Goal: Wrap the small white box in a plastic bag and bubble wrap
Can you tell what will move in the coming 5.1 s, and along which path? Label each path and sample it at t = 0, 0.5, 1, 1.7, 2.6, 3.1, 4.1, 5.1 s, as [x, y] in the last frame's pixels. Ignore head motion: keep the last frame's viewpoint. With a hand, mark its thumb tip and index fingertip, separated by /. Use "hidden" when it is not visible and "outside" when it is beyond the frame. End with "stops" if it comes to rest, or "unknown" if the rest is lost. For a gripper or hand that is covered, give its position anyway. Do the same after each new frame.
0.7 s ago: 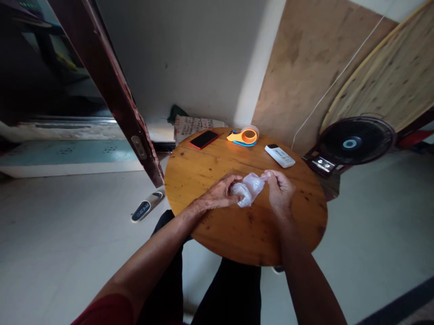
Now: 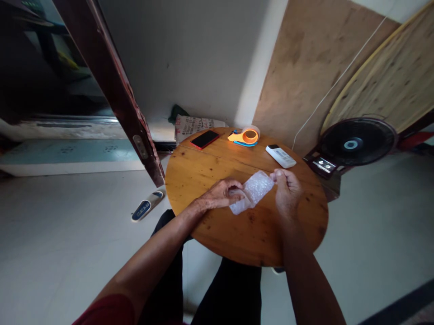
left hand: [242, 198]/[244, 191] [240, 195]/[242, 190] [234, 184]/[233, 186] [228, 181]/[228, 182] [227, 183]/[231, 182] [228, 184]/[231, 184] [229, 184]/[231, 184] [232, 182]/[229, 185]
right hand: [280, 172]/[274, 174] [283, 172]/[277, 172] [286, 171]/[280, 173] [285, 172]/[280, 171] [278, 172]/[275, 175] [272, 173]/[267, 173] [264, 177]/[260, 176] [268, 176]/[265, 174]

